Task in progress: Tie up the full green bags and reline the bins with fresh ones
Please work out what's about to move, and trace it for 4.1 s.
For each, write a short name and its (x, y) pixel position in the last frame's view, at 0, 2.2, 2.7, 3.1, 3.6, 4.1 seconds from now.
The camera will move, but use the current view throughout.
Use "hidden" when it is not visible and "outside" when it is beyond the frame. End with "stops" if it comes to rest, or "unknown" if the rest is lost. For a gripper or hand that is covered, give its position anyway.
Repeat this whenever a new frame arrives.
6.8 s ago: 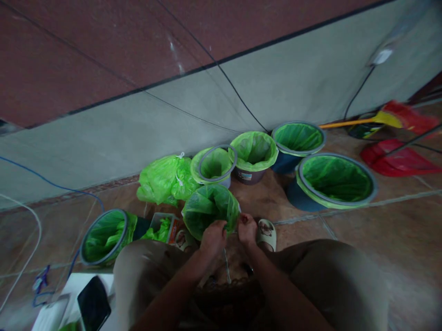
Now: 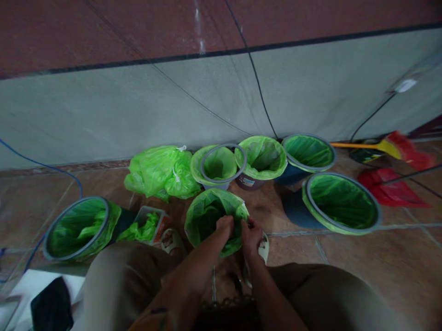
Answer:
grey bin rim ring: (223, 164) (223, 164) (223, 164) (223, 164) (218, 181) (217, 215)

